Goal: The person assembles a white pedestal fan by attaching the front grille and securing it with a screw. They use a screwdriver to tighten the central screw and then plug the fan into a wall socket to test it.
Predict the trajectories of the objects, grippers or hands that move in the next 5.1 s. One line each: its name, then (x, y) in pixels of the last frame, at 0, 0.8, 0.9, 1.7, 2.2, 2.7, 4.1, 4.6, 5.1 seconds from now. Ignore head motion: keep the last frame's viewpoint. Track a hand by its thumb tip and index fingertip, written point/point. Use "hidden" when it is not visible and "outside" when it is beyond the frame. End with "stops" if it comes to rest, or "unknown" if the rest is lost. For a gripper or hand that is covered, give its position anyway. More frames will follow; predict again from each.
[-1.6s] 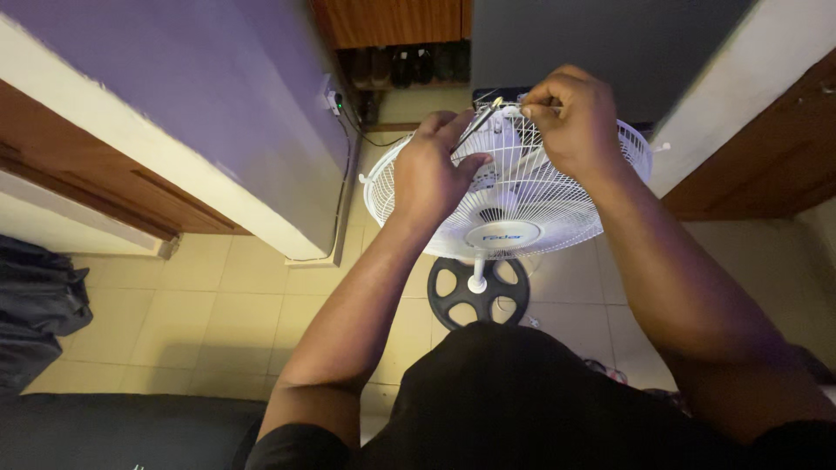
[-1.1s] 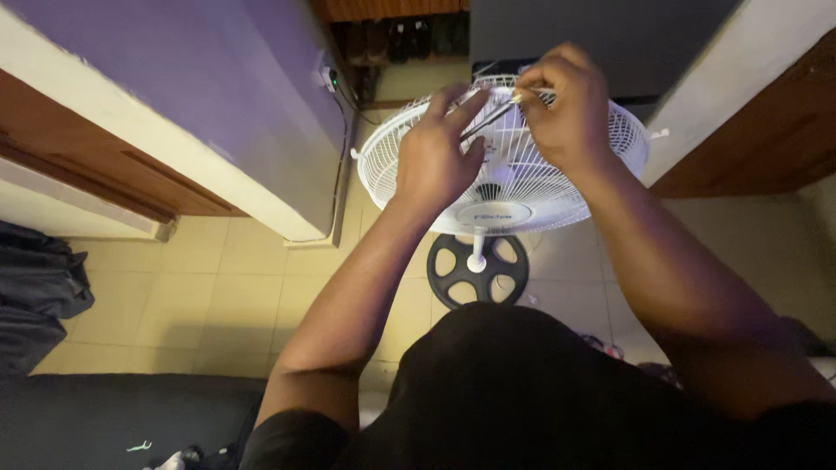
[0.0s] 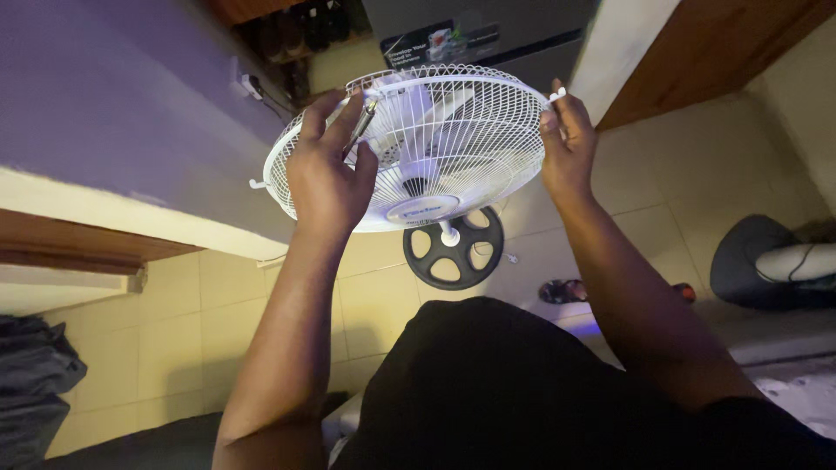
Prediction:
white pedestal fan: (413, 159) (413, 162) (414, 162) (409, 168) (406, 176) (405, 180) (424, 165) (432, 162) (441, 166)
black-handled screwdriver: (353, 140) (350, 142) (351, 142) (358, 137) (245, 209) (270, 240) (283, 235) (336, 267) (359, 264)
left hand: (362, 146)/(360, 94) (362, 149)/(359, 98) (362, 150)/(361, 99) (365, 151)/(360, 100) (275, 177)/(250, 161) (258, 207)/(279, 206) (279, 198)/(282, 190) (322, 242)/(326, 232) (343, 240)/(350, 232)
right hand: (544, 113)/(552, 86) (501, 141)/(555, 81) (500, 145)/(550, 83) (498, 163)/(549, 75) (506, 152)/(544, 81) (511, 139)/(511, 97) (564, 67)/(534, 66) (539, 114)/(498, 115) (509, 134)/(482, 149)

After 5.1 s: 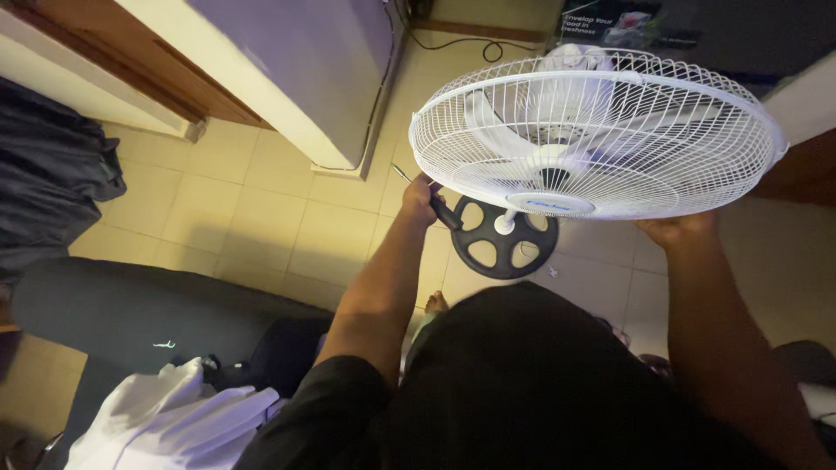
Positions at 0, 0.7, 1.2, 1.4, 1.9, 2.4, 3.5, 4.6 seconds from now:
white pedestal fan: (581, 149) (572, 157) (572, 150) (573, 148) (563, 145) (552, 142) (580, 125) (540, 129)
black-handled screwdriver: (434, 204) (437, 204) (430, 198) (427, 197) (421, 196) (425, 187) (723, 98) (711, 127)
left hand: (430, 174)/(440, 170) (430, 168)/(433, 171) (421, 150)/(438, 157) (424, 148)/(439, 159) (424, 139)/(439, 148) (426, 132)/(442, 145) (724, 127)/(756, 48) (688, 112)/(713, 68)
right hand: (696, 151)/(654, 153) (686, 183)/(666, 171) (685, 191)/(673, 181) (683, 181)/(669, 178) (668, 185)/(655, 188) (659, 193)/(651, 188) (643, 180)/(634, 167) (645, 165)/(638, 158)

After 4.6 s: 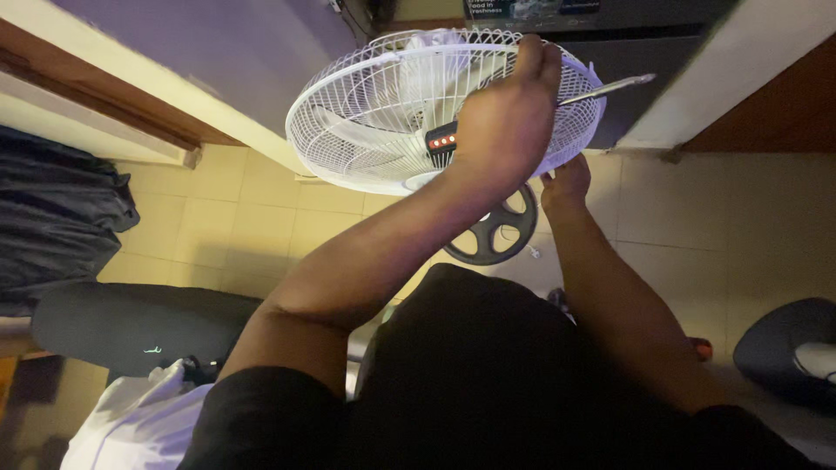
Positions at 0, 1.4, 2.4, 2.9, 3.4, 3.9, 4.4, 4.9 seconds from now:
white pedestal fan: (441, 124) (438, 122) (471, 126) (464, 127) (435, 120) (454, 144) (533, 167) (536, 169)
black-handled screwdriver: (555, 104) (540, 96) (524, 79) (532, 87) (523, 80) (352, 163) (407, 125) (398, 131)
left hand: (532, 93)/(543, 48) (543, 117)/(545, 54) (541, 108)/(554, 45) (543, 106)/(549, 42) (535, 105)/(534, 40) (415, 139)/(387, 98) (429, 177)/(424, 77) (412, 175)/(421, 73)
right hand: (570, 142)/(565, 136) (563, 159)/(552, 154) (530, 169)/(558, 146) (535, 168)/(562, 137) (542, 168)/(547, 146) (572, 193)/(537, 194) (503, 193)/(473, 186) (505, 186)/(483, 175)

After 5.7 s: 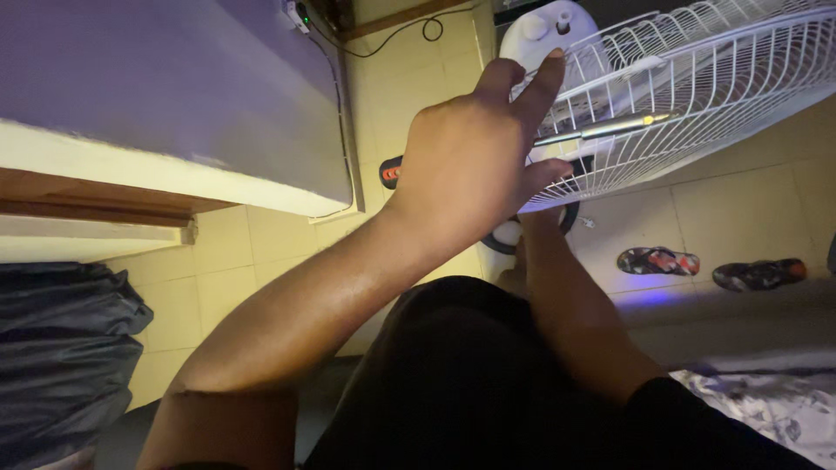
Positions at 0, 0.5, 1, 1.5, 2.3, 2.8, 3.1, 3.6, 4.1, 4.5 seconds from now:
white pedestal fan: (627, 115) (614, 122) (575, 127) (595, 113) (621, 125) (618, 122) (591, 126) (619, 136) (584, 113) (595, 117)
black-handled screwdriver: (538, 141) (528, 136) (498, 129) (506, 133) (554, 148) (550, 135) (545, 133) (485, 133) (398, 220) (420, 226)
left hand: (562, 174)/(555, 48) (558, 169)/(542, 50) (548, 162)/(535, 35) (558, 161)/(542, 40) (580, 170)/(626, 35) (567, 167)/(622, 28) (553, 177)/(610, 41) (522, 178)/(504, 58) (430, 193)/(387, 163) (440, 189)/(391, 167)
right hand: (552, 151)/(528, 146) (561, 141)/(538, 137) (553, 143)/(531, 146) (557, 139)/(536, 138) (555, 139)/(538, 137) (556, 141)/(540, 140) (558, 134)/(542, 134) (690, 148)/(678, 150) (827, 28)/(814, 12) (805, 49)/(811, 39)

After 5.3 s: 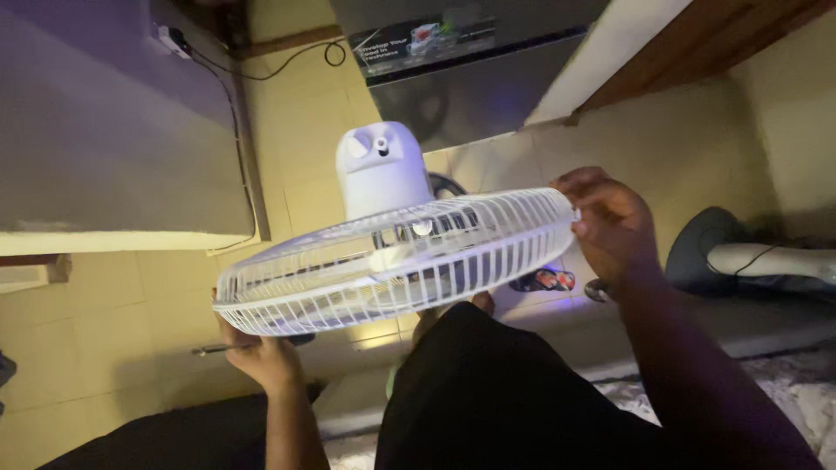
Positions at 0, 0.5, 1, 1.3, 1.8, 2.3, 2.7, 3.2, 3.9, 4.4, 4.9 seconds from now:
white pedestal fan: (398, 255) (385, 259) (335, 269) (355, 275) (370, 295) (365, 279) (368, 227) (383, 198) (399, 219) (402, 218) (404, 194)
black-handled screwdriver: (256, 345) (224, 344) (182, 344) (188, 352) (203, 362) (187, 357) (254, 352) (306, 298) (311, 301) (320, 300) (324, 304)
left hand: (266, 309)/(235, 290) (272, 315)/(204, 295) (232, 303)/(163, 299) (222, 311)/(167, 296) (229, 325)/(171, 308) (234, 333)/(179, 308) (191, 308)/(184, 292) (247, 275)/(278, 255) (266, 273)/(290, 267) (269, 276)/(292, 265) (274, 281)/(307, 267)
right hand: (576, 231)/(579, 209) (547, 225)/(528, 200) (479, 226)/(461, 200) (509, 239)/(485, 206) (525, 245)/(513, 208) (535, 204)/(531, 168) (578, 167)/(589, 142) (539, 206)/(495, 200) (516, 224)/(475, 223) (503, 231)/(470, 254) (476, 231)/(435, 229)

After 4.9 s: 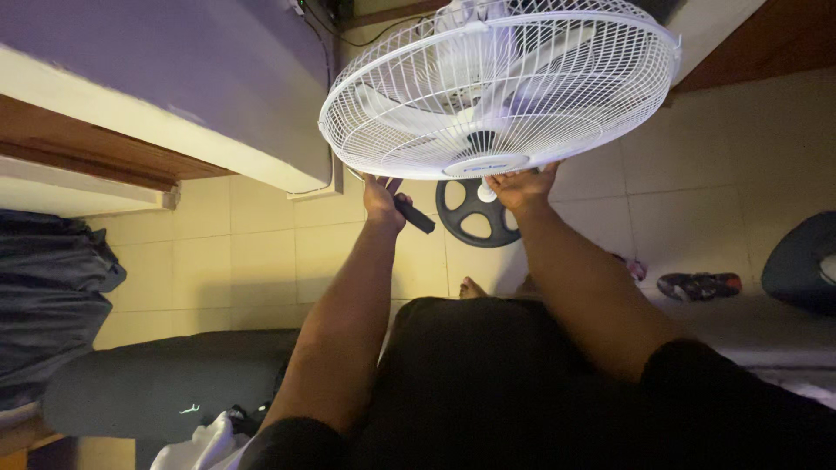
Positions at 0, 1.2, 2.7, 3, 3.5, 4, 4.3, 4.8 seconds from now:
white pedestal fan: (494, 104) (423, 116) (431, 135) (410, 141) (442, 116) (474, 127) (493, 143) (470, 159)
black-handled screwdriver: (401, 205) (426, 227) (581, 93) (536, 89) (489, 74) (600, 130) (649, 173) (456, 322)
thin white string: hidden hidden hidden hidden (547, 138) (578, 111) (638, 155) (620, 187)
left hand: (364, 172)/(391, 170) (384, 199)/(397, 200) (591, 65)/(578, 30) (552, 59)/(533, 29) (511, 56)/(493, 25) (602, 93)/(589, 67) (639, 121)/(636, 97) (469, 300)/(457, 300)
right hand: (557, 151)/(517, 142) (533, 101)/(511, 114) (523, 142)/(514, 151) (530, 162)/(528, 161) (550, 147)/(556, 146) (596, 109)/(577, 106) (615, 130)/(601, 119) (607, 163)/(611, 168)

